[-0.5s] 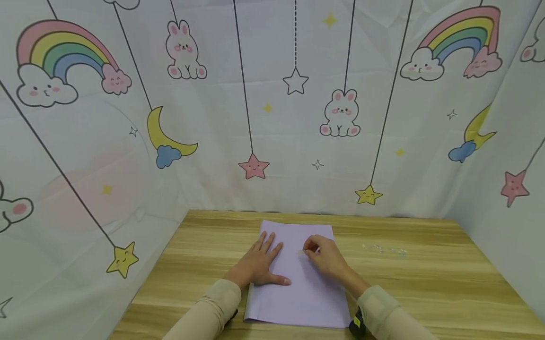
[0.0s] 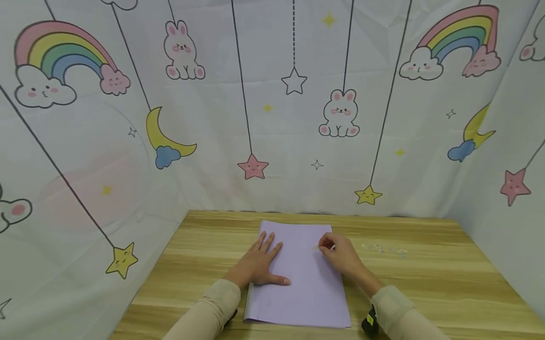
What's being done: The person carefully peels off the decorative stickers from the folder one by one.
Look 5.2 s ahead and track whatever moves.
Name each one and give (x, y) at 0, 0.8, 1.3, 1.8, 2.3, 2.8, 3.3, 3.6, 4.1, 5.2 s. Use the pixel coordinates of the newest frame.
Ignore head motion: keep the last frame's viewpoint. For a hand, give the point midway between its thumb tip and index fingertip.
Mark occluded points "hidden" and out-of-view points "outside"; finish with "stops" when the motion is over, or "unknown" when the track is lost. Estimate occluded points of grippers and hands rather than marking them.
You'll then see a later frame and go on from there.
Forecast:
small pale white sticker: (318, 248) (356, 245) (367, 248) (371, 252) (368, 255) (366, 256) (366, 256) (365, 256) hidden hidden
right hand: (315, 246) (350, 242) (361, 246) (366, 250) (363, 254) (361, 256) (362, 255) (362, 252) (356, 241) (347, 245)

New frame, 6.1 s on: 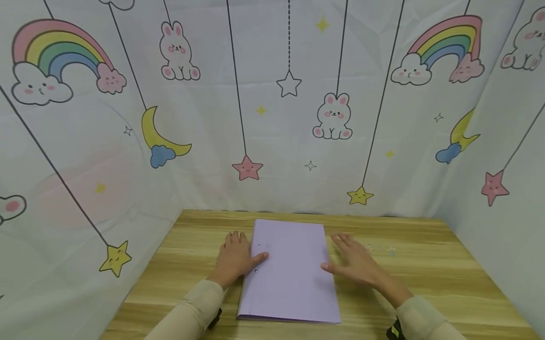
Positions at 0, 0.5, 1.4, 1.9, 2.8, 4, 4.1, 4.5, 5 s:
lavender folder: (289, 270) (289, 270) (291, 271) (294, 269) (284, 259) (291, 216) (291, 218) (288, 231) (290, 243)
left hand: (252, 242) (253, 250) (257, 249) (260, 242) (254, 232) (283, 211) (284, 215) (282, 237) (283, 261)
right hand: (322, 247) (301, 259) (292, 284) (292, 280) (298, 255) (338, 209) (341, 208) (346, 214) (338, 231)

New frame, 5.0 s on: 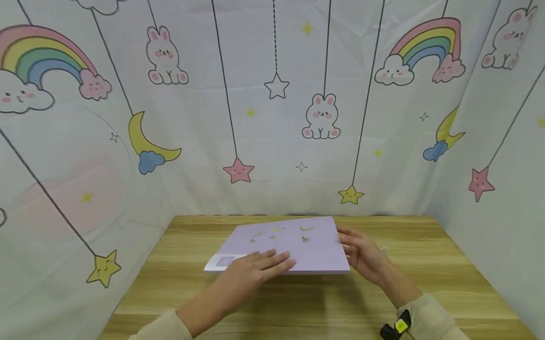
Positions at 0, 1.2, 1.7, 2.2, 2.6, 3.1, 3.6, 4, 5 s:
lavender folder: (282, 246) (280, 273) (277, 281) stops
curved green and yellow floral sticker: (307, 229) (307, 229) (307, 229) (307, 229) (307, 229) (307, 229) (307, 229) (307, 229) (291, 252)
left hand: (275, 264) (281, 303) (281, 317) (286, 321) (287, 291) (287, 259) unknown
right hand: (330, 231) (323, 262) (321, 271) (321, 272) (320, 267) (306, 256) (300, 254) (297, 251) (292, 258)

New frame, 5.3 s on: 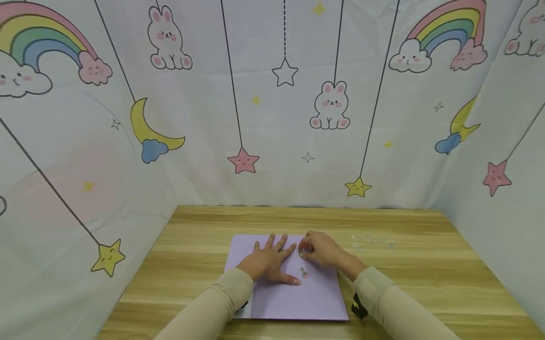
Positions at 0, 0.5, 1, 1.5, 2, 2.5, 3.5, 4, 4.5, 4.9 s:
curved green and yellow floral sticker: (301, 255) (302, 256) (302, 256) (302, 256) (303, 255) (304, 255) (309, 252) (321, 251) (332, 246) (349, 245)
right hand: (297, 252) (297, 252) (297, 252) (298, 252) (297, 251) (297, 250) (304, 246) (314, 244) (326, 240) (339, 237)

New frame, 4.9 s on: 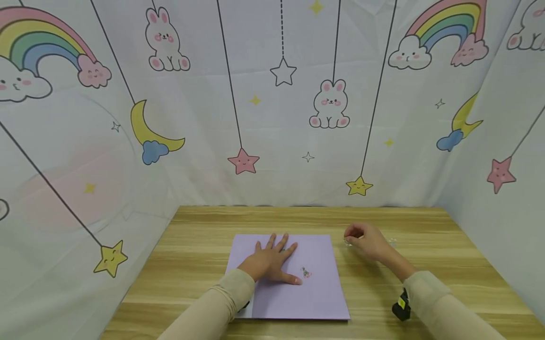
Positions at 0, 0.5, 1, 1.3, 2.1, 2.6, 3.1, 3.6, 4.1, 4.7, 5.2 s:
curved green and yellow floral sticker: (349, 244) (366, 240) (374, 243) (374, 247) (374, 250) (374, 250) (375, 250) hidden hidden hidden hidden
right hand: (339, 236) (358, 236) (366, 239) (366, 241) (364, 246) (366, 246) (368, 246) (369, 246) (365, 238) (353, 229) (338, 232)

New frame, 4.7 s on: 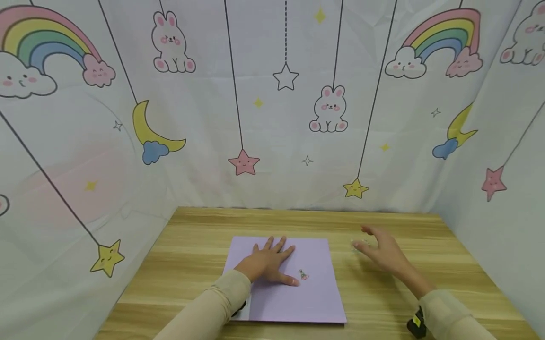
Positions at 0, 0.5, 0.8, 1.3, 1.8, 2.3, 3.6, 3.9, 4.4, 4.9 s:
left hand: (291, 262) (288, 261) (283, 262) stops
right hand: (351, 232) (336, 235) (325, 239) (307, 251) (297, 267) (297, 271) (297, 271) stops

